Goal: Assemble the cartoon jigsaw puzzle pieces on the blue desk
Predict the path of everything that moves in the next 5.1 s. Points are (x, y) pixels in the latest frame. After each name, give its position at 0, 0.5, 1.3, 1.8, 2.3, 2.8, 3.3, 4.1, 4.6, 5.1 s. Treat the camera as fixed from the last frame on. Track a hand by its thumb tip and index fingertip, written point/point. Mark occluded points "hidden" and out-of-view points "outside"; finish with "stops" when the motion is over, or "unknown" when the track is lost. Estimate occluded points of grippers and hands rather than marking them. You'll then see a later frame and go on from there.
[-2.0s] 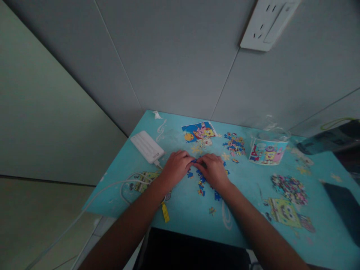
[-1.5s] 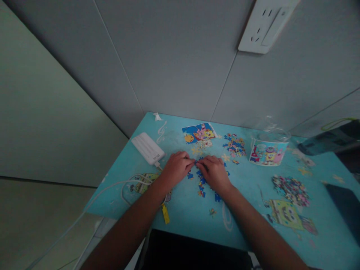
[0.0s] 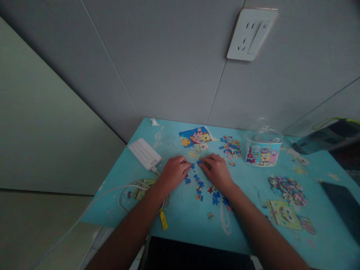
right hand: (201, 164)/(200, 161) (201, 166)/(198, 168) (198, 169)/(196, 166) (204, 163)/(198, 160) (199, 163)/(195, 160) (199, 165)/(197, 161) (198, 166)/(200, 169) (208, 174)/(205, 174) (205, 181)/(202, 181) (202, 186)/(202, 183)

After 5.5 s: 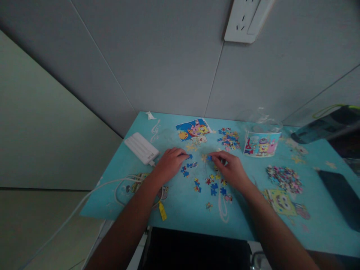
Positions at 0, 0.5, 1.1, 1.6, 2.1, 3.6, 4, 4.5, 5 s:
small blue puzzle piece: (210, 158) (205, 171) stops
right hand: (214, 158)/(209, 156) (206, 169)/(203, 167) (212, 165)/(209, 165) (207, 173)/(206, 171) (205, 174)/(205, 172) (210, 162)/(207, 162) (209, 162)/(206, 163) (219, 155)/(215, 154) (241, 188)/(235, 184)

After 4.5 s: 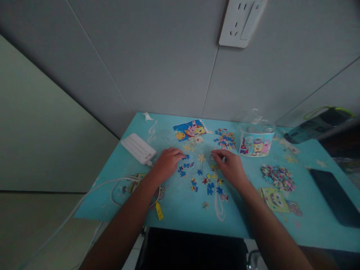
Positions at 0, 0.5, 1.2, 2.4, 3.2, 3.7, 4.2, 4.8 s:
left hand: (177, 159)/(187, 158) (177, 160)/(186, 158) (173, 157)/(179, 158) (167, 156)/(171, 161) (177, 154)/(183, 147) (177, 151)/(180, 147) (179, 154)/(182, 153) (181, 156)/(184, 154)
right hand: (215, 155)/(211, 154) (236, 186)/(230, 182) (219, 199)/(213, 195) (203, 163)/(196, 161) (210, 160)/(205, 158) (217, 160)/(212, 156) (210, 165)/(206, 164) (216, 160)/(211, 157)

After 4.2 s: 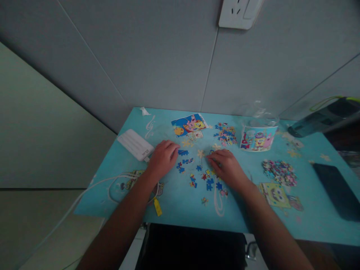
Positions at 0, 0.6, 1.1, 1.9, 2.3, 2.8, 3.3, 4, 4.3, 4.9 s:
left hand: (177, 150)/(181, 149) (179, 152)/(183, 150) (179, 153)/(183, 150) (179, 153)/(183, 151) (179, 153)/(183, 151) (179, 153)/(183, 151) (177, 150)/(180, 148) (177, 149)/(180, 147) (179, 151)/(182, 149) (176, 148)/(178, 136)
right hand: (210, 161)/(206, 160) (215, 156)/(211, 153) (229, 148)/(226, 146) (219, 154)/(215, 151) (213, 157)/(209, 155) (212, 160)/(205, 157) (212, 160)/(206, 157) (212, 160)/(207, 157) (212, 160)/(207, 157) (226, 151)/(219, 147)

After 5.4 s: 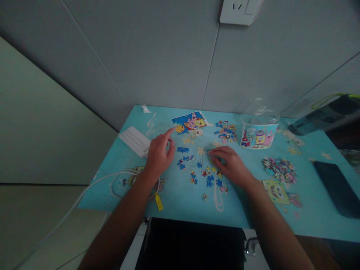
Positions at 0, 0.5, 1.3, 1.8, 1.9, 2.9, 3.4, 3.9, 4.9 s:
left hand: (173, 143)/(173, 129) (173, 142)/(171, 127) (178, 157)/(180, 150) (180, 164)/(185, 156) (180, 163)/(186, 156) (185, 159)/(186, 160) (194, 164)/(195, 164) (177, 150)/(183, 142) (178, 154)/(182, 148)
right hand: (214, 158)/(209, 156) (208, 168)/(207, 169) (206, 166)/(203, 167) (205, 166)/(202, 167) (205, 166)/(201, 165) (200, 166)/(196, 164) (197, 165)/(193, 159) (210, 155)/(207, 152) (205, 165)/(203, 161)

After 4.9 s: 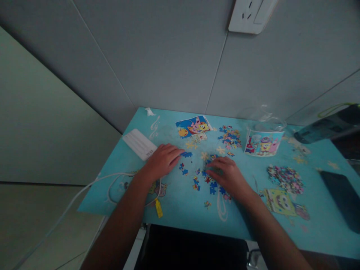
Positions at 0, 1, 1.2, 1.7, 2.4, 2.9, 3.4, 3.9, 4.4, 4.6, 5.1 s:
left hand: (181, 158)/(186, 153) (183, 159)/(188, 155) (182, 158)/(187, 154) (175, 152)/(179, 148) (183, 171)/(185, 167) (182, 169)/(186, 167) (189, 167)/(196, 167) (189, 170)/(196, 171) (189, 166)/(192, 165) (188, 164)/(190, 164) (185, 158)/(187, 157)
right hand: (209, 171)/(207, 167) (206, 175)/(205, 172) (208, 172)/(207, 172) (213, 165)/(209, 163) (207, 167)/(204, 166) (206, 169)/(206, 170) (215, 163)/(212, 161) (222, 135)/(218, 131) (220, 135)/(218, 129) (221, 135)/(219, 132) (222, 134)/(220, 137)

